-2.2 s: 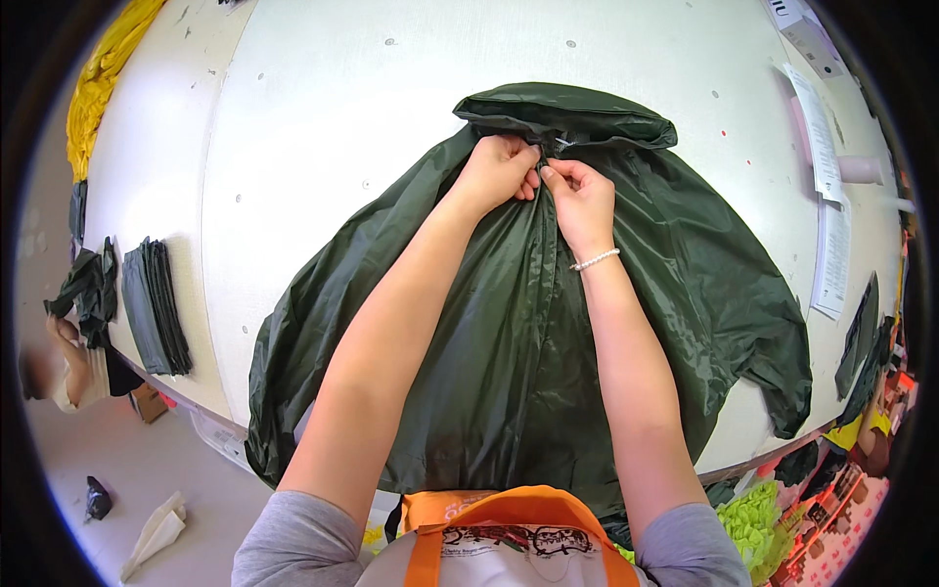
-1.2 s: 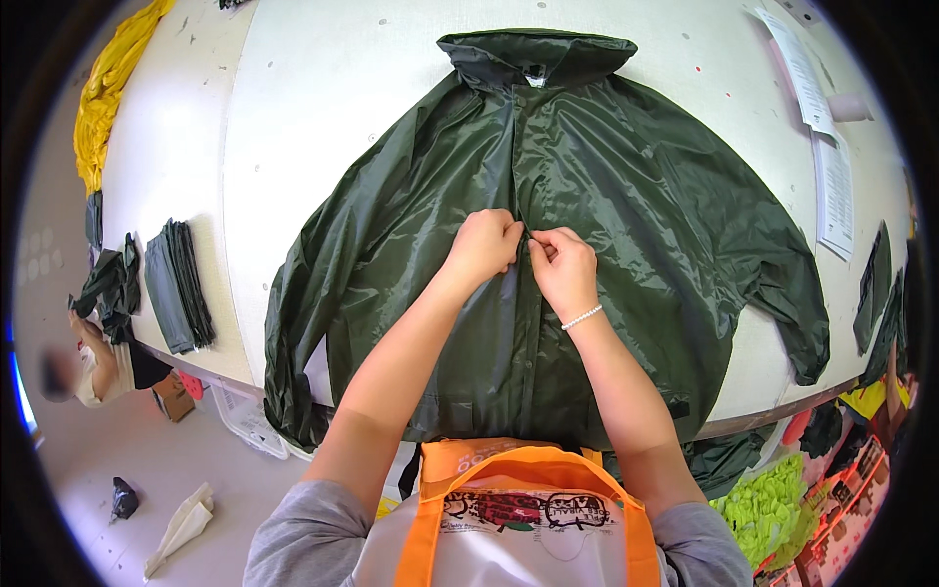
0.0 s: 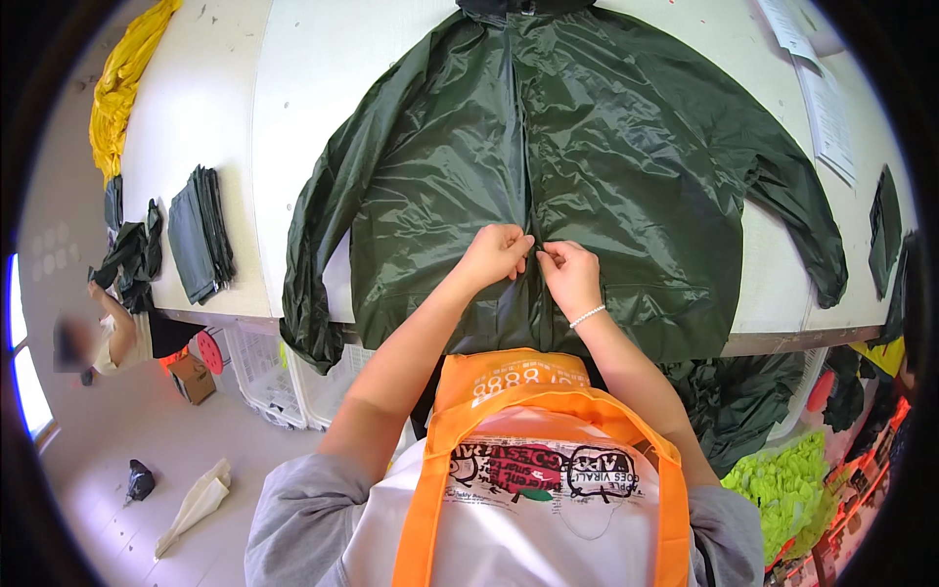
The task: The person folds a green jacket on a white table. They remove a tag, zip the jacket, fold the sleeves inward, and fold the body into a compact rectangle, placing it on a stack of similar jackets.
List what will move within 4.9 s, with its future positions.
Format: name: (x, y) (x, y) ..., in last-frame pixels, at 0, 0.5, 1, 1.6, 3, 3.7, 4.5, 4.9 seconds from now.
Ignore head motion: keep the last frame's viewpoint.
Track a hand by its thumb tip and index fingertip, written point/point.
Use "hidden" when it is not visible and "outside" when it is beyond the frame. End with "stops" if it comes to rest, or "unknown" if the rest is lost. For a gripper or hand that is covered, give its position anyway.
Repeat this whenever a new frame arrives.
dark green rain jacket: (531, 191) (528, 200) (533, 207) (514, 148) (526, 160) (513, 156) (531, 114) (507, 132)
left hand: (533, 238)/(521, 255) (523, 235)/(517, 244) (425, 304)/(398, 277) (477, 195)/(451, 190) (501, 258)/(484, 227) (534, 313)/(527, 335) (539, 273)/(532, 229) (531, 285)/(518, 240)
right hand: (541, 253)/(545, 247) (525, 248)/(535, 253) (659, 293)/(687, 265) (590, 189)/(600, 174) (611, 233)/(630, 202) (534, 347)/(545, 341) (828, 188)/(851, 217) (816, 252)/(811, 247)

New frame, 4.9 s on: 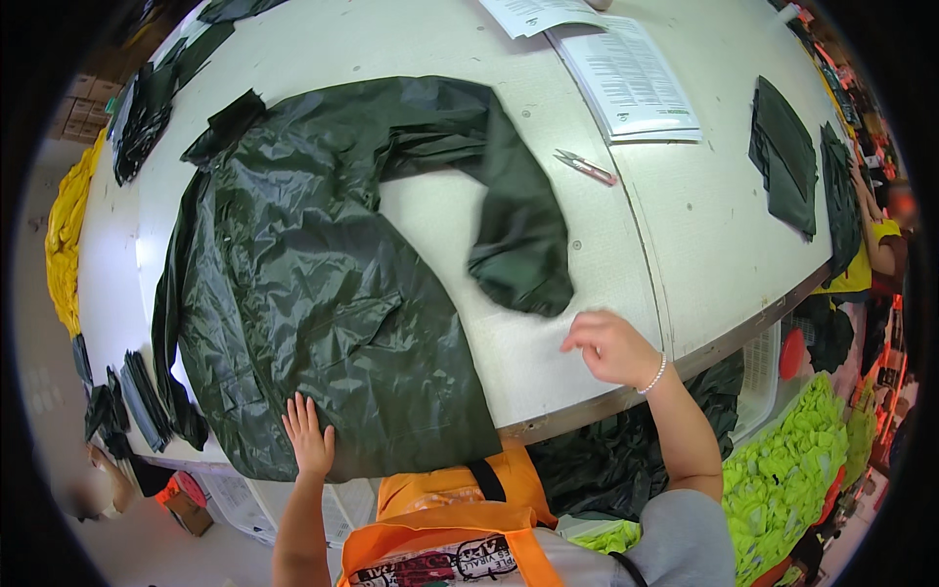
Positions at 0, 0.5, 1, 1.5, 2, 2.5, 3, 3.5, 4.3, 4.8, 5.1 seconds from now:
dark green rain jacket: (286, 279) (286, 279) (286, 279) (286, 279) (307, 302) (262, 349) (248, 360) (248, 364) (250, 339) (249, 333) (255, 327)
small thread snips: (587, 167) (442, 268) (331, 355) (271, 406) (270, 352) (266, 406) (206, 450) (202, 455) (182, 455) (191, 474) (189, 431)
left hand: (329, 430)/(307, 400) (339, 429)/(318, 402) (346, 458)/(330, 428) (240, 419)/(228, 401) (233, 387)/(232, 383) (181, 419)/(173, 415) (164, 443)/(185, 438) (199, 470)/(195, 460) (178, 447)/(174, 437) (164, 426)/(162, 432) (171, 454)/(168, 461)
right hand: (603, 312)/(585, 316) (622, 161)/(624, 161) (317, 331)/(316, 328) (284, 398)/(277, 392) (270, 358)/(283, 358) (268, 399)/(277, 395) (207, 453)/(206, 443) (202, 457)/(195, 443) (187, 465)/(187, 448) (192, 472)/(187, 459) (187, 422)/(179, 430)

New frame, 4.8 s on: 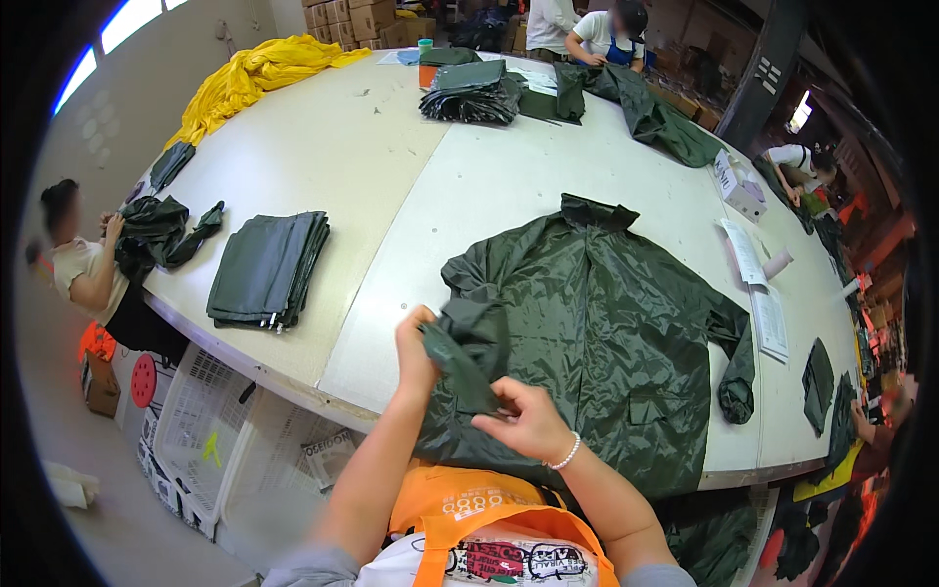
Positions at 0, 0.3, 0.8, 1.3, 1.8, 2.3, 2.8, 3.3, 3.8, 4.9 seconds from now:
dark green rain jacket: (587, 338) (577, 339) (578, 348) (577, 364) (579, 365) (581, 360) (574, 374) (574, 374) (584, 379) (594, 383)
small thread snips: (506, 409) (592, 362) (581, 408) (541, 454) (513, 452) (518, 456) (594, 444) (648, 405) (683, 375) (683, 414)
left hand: (451, 334)/(443, 337) (474, 368)/(451, 372) (459, 394)/(439, 397) (462, 438)/(456, 436) (464, 446)/(458, 448) (454, 444)/(455, 439) (280, 403)/(272, 374) (587, 454)/(584, 418) (609, 435)/(611, 415) (659, 410)/(651, 376)
right hand: (486, 409)/(497, 391) (587, 353)/(592, 352) (568, 400)/(572, 400) (508, 466)/(536, 425) (500, 457)/(514, 444) (499, 458)/(502, 442) (587, 441)/(586, 437) (660, 451)/(660, 436) (673, 382)/(675, 384) (680, 415)/(682, 415)

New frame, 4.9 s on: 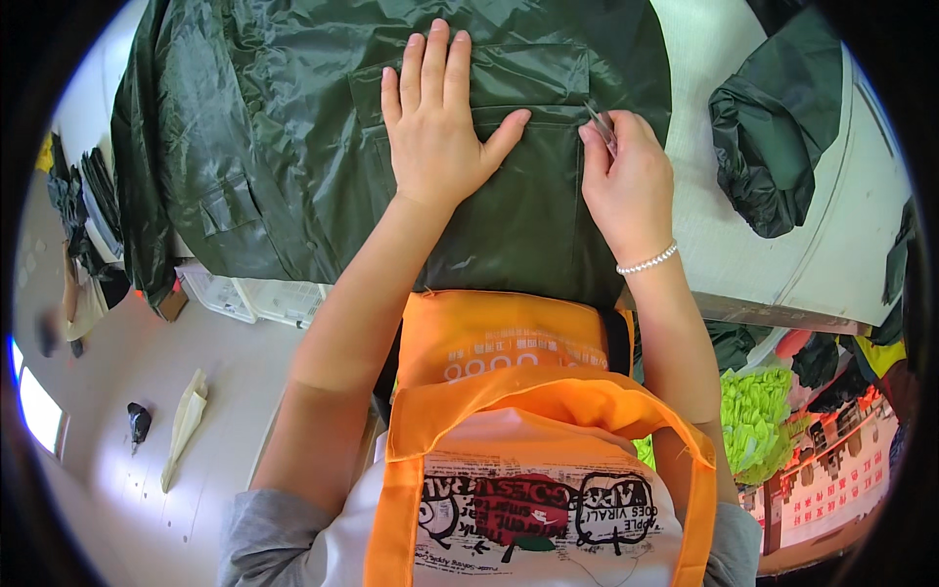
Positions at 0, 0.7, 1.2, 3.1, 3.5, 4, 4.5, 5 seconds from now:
dark green rain jacket: (330, 95) (330, 95) (311, 95) (329, 55) (308, 57) (298, 103) (273, 163) (300, 180)
small thread snips: (603, 129) (606, 123) (625, 146) (737, 210) (781, 198) (763, 276) (807, 328) (766, 412)
left hand: (522, 110)/(462, 36) (537, 111)/(514, 36) (562, 143)/(571, 122) (518, 147)/(502, 120) (608, 227)/(608, 218) (679, 306)/(680, 296) (687, 344)/(717, 263) (652, 328)/(662, 307)
right hand: (587, 130)/(601, 128) (595, 126)/(606, 120) (591, 140)/(594, 140) (688, 185)/(742, 176) (756, 176)/(771, 172) (752, 264)/(752, 227) (785, 307)/(778, 278) (730, 383)/(765, 374)

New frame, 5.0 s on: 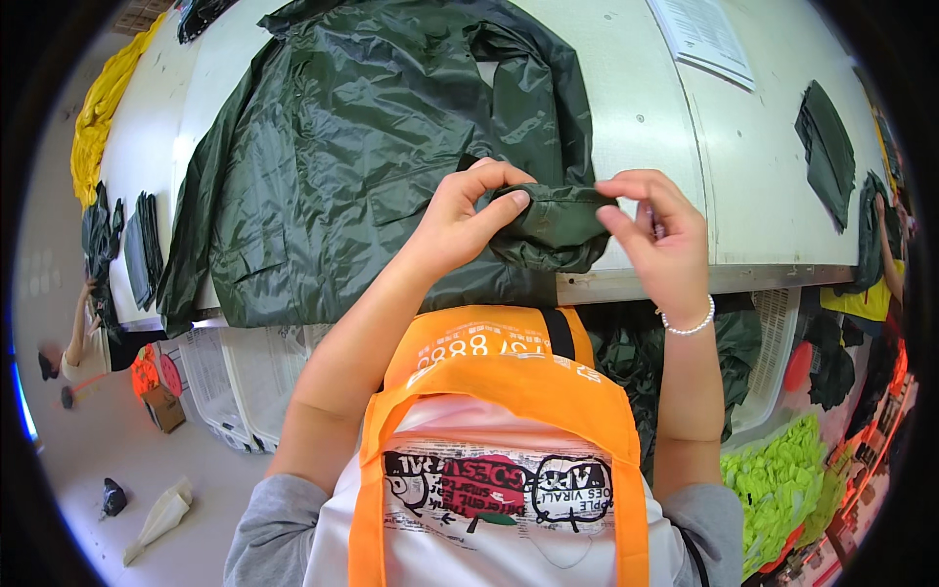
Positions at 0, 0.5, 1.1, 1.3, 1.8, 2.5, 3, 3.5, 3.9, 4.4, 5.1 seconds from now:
small thread snips: (654, 223) (596, 212) (588, 197) (582, 196) (611, 206) (602, 207) (606, 209) (612, 190) (615, 202) (609, 211) (610, 215)
left hand: (520, 199)/(529, 197) (559, 216)/(545, 193) (548, 208)/(537, 206) (552, 207)/(540, 205) (548, 206)/(539, 196) (552, 209)/(544, 199) (547, 216)/(546, 199) (557, 217)/(550, 192) (552, 201)/(546, 209) (547, 214)/(547, 205) (556, 221)/(556, 217)
right hand: (604, 219)/(607, 181) (564, 200)/(574, 194) (574, 205)/(587, 190) (571, 204)/(582, 188) (576, 208)/(582, 190) (579, 208)/(590, 197) (567, 212)/(575, 190) (585, 198)/(588, 194) (586, 206)/(590, 202) (599, 211)/(596, 202) (579, 215)/(586, 207)

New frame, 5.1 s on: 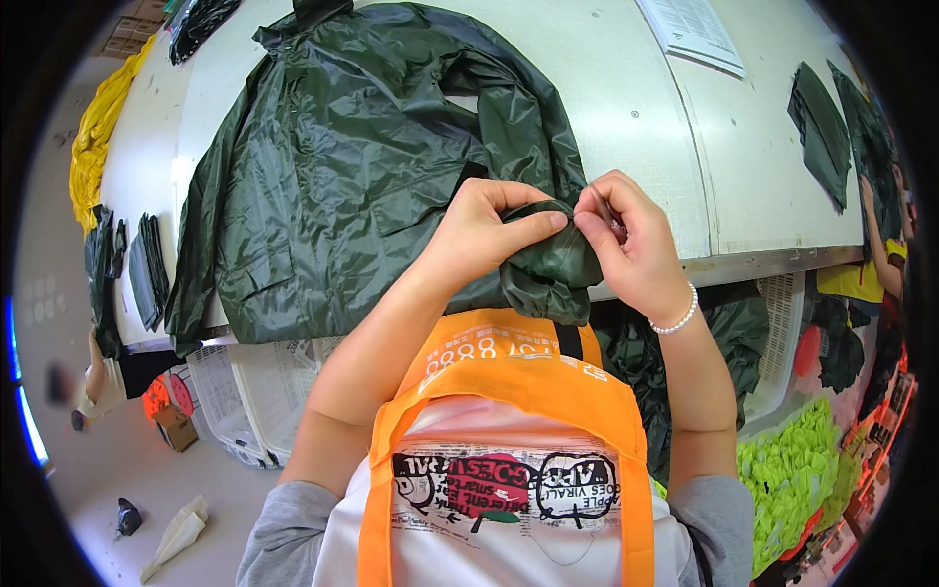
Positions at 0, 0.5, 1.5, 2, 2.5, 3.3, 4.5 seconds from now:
dark green rain jacket: (337, 172) (339, 172) (339, 170) (342, 171) (337, 170) (317, 181) (322, 201)
small thread snips: (609, 214) (626, 221) (644, 192) (604, 223) (626, 249) (672, 213) (611, 266)
left hand: (557, 224)/(556, 219) (545, 205)/(550, 209) (553, 218)/(554, 209) (567, 224)/(563, 220) (558, 202)/(559, 197) (546, 200)/(533, 192) (532, 273)/(524, 267)
right hand: (579, 216)/(585, 208) (586, 212)/(590, 209) (614, 187)/(620, 182) (590, 228)/(601, 218) (594, 280)/(593, 233) (646, 189)/(662, 199) (582, 276)/(605, 256)

